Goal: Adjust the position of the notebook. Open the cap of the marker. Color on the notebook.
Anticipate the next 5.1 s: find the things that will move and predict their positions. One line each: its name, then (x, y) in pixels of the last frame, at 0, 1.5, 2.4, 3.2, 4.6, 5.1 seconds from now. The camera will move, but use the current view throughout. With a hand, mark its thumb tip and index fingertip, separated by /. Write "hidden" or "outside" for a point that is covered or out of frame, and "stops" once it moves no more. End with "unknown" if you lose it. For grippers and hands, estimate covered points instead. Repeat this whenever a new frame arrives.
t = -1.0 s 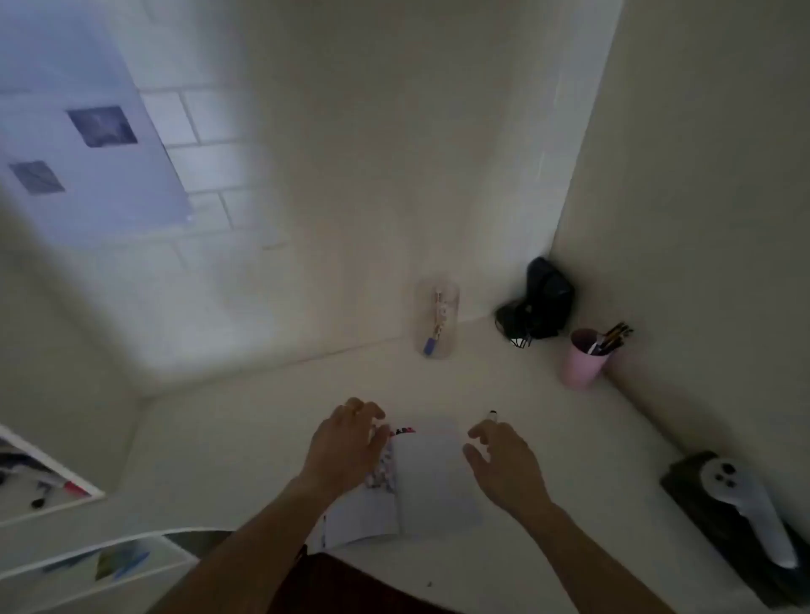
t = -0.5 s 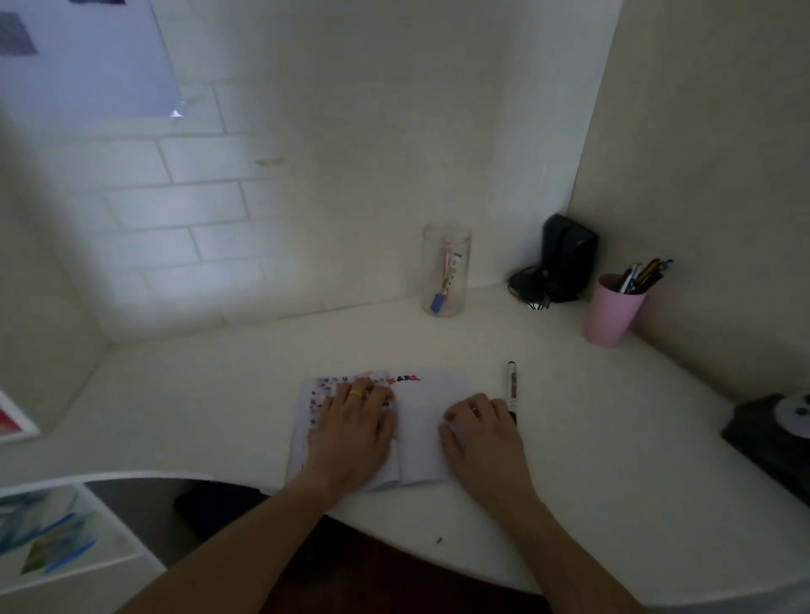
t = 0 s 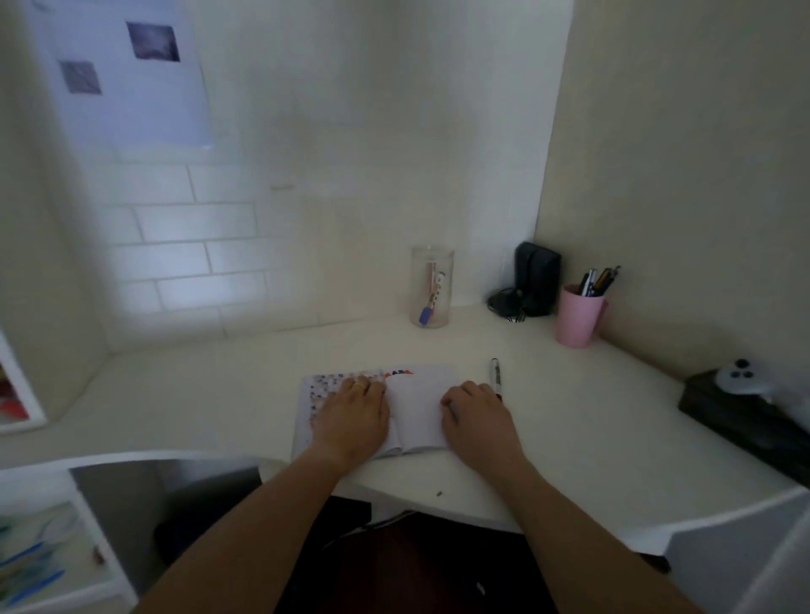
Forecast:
open notebook: (390, 411) (385, 376) stops
black marker with white barrel: (496, 377) (429, 334) (448, 335) (458, 324) (470, 360) (469, 361)
black marker cap: (500, 399) (427, 353) (396, 334) (379, 336) (381, 343) (380, 343)
left hand: (383, 394)/(378, 396) (394, 334)/(394, 341) (409, 335)/(402, 348) (382, 366)/(386, 353) (377, 373)/(377, 358) (378, 373)/(376, 359)
right hand: (449, 405)/(449, 406) (413, 323)/(417, 312) (421, 323)/(412, 337) (423, 323)/(421, 326) (426, 365)/(425, 365) (423, 364)/(423, 363)

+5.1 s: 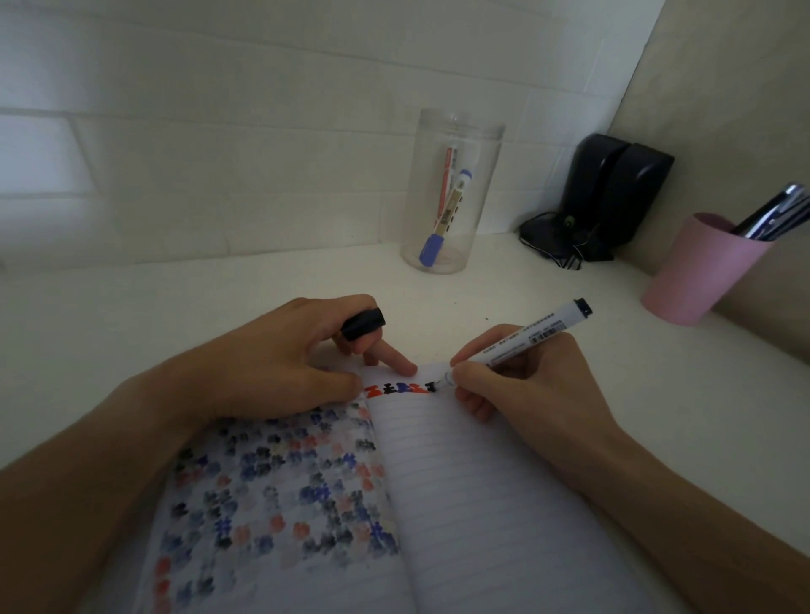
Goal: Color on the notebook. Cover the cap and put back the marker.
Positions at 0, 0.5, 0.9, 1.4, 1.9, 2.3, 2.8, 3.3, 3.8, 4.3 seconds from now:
black marker with white barrel: (516, 343) (530, 333) (541, 314) (517, 321) (509, 327) (505, 334) (499, 328) (474, 288) (490, 59) (445, 197)
black marker cap: (362, 324) (361, 324) (363, 314) (383, 309) (401, 327) (406, 332) (426, 347) (461, 365) (479, 105) (421, 224)
left hand: (351, 385)/(349, 360) (352, 386)/(348, 361) (369, 331)/(357, 358) (394, 326)/(400, 286) (415, 338)/(412, 310) (424, 339)/(423, 319) (432, 333)/(426, 346) (377, 305)/(368, 321) (345, 282)/(338, 300) (354, 284)/(338, 305)
right hand: (455, 370)/(456, 369) (470, 355)/(469, 358) (505, 324)/(488, 307) (500, 334)/(484, 306) (501, 348)/(471, 312) (479, 352)/(459, 323) (478, 348)/(448, 332) (458, 307)/(477, 240) (509, 47)/outside (471, 84)/(457, 83)

